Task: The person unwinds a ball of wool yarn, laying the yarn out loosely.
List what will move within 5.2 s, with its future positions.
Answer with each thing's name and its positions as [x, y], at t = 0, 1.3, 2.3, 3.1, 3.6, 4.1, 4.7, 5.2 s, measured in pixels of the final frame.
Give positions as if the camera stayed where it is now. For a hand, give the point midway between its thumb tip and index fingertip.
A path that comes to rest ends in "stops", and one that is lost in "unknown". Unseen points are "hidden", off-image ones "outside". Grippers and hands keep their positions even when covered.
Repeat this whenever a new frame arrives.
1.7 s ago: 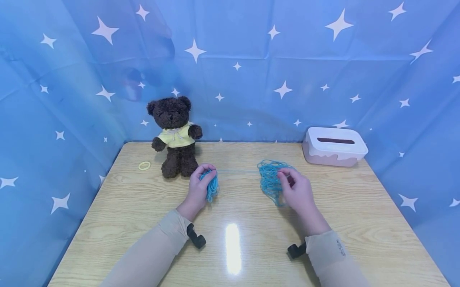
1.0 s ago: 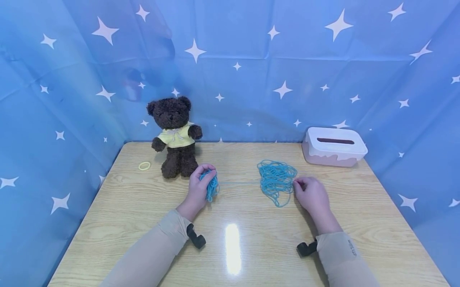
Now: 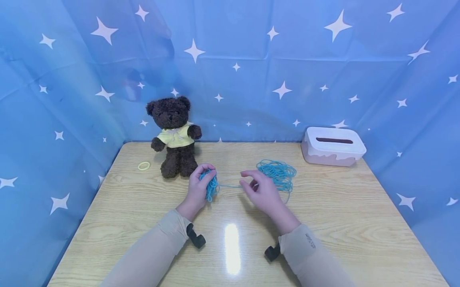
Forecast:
right hand: [246, 179] [268, 177] [300, 178] [239, 179] [225, 186] [243, 180] [276, 175] [297, 174]

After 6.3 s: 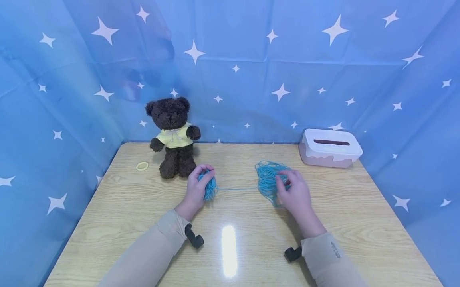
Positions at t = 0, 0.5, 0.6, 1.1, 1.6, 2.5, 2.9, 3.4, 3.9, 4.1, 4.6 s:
right hand: [283, 176] [237, 185] [232, 187] [237, 189] [261, 180] [296, 178] [301, 184] [275, 190] [274, 177] [272, 174] [227, 188]

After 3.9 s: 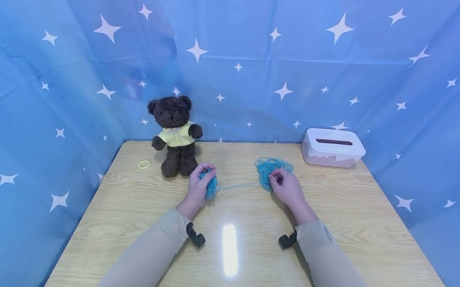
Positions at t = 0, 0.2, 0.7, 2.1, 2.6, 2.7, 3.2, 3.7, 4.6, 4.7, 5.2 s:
right hand: [276, 176] [274, 173] [229, 187] [298, 183] [253, 187] [240, 190] [228, 196] [258, 185] [298, 187] [297, 187] [258, 187]

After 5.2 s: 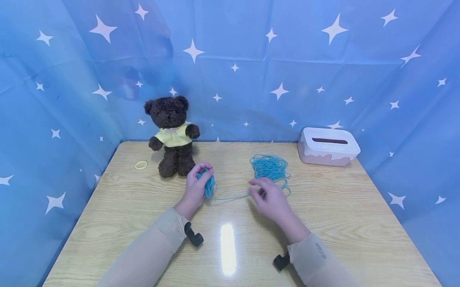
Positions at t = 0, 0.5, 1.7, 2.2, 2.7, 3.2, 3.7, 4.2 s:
right hand: [255, 187] [222, 200] [291, 179] [297, 185] [252, 187] [226, 196] [250, 188] [279, 184]

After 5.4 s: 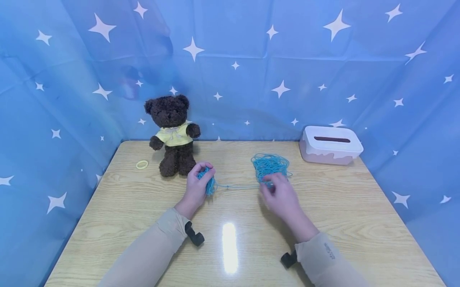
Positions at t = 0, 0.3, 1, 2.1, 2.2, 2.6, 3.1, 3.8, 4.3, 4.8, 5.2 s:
right hand: [267, 183] [232, 187] [239, 190] [299, 185] [298, 185] [275, 191] [270, 179] [222, 195] [252, 188] [291, 182] [300, 184]

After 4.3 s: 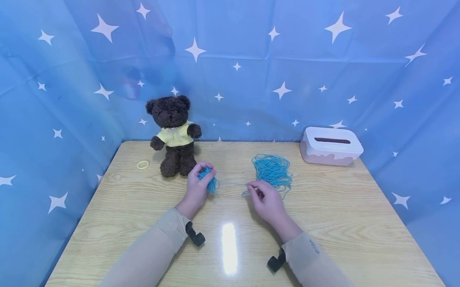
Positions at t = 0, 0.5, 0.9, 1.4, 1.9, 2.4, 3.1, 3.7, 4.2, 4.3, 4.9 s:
right hand: [254, 188] [292, 182] [301, 185] [260, 185] [228, 196] [253, 188] [294, 182] [299, 187] [291, 181] [277, 182] [230, 191]

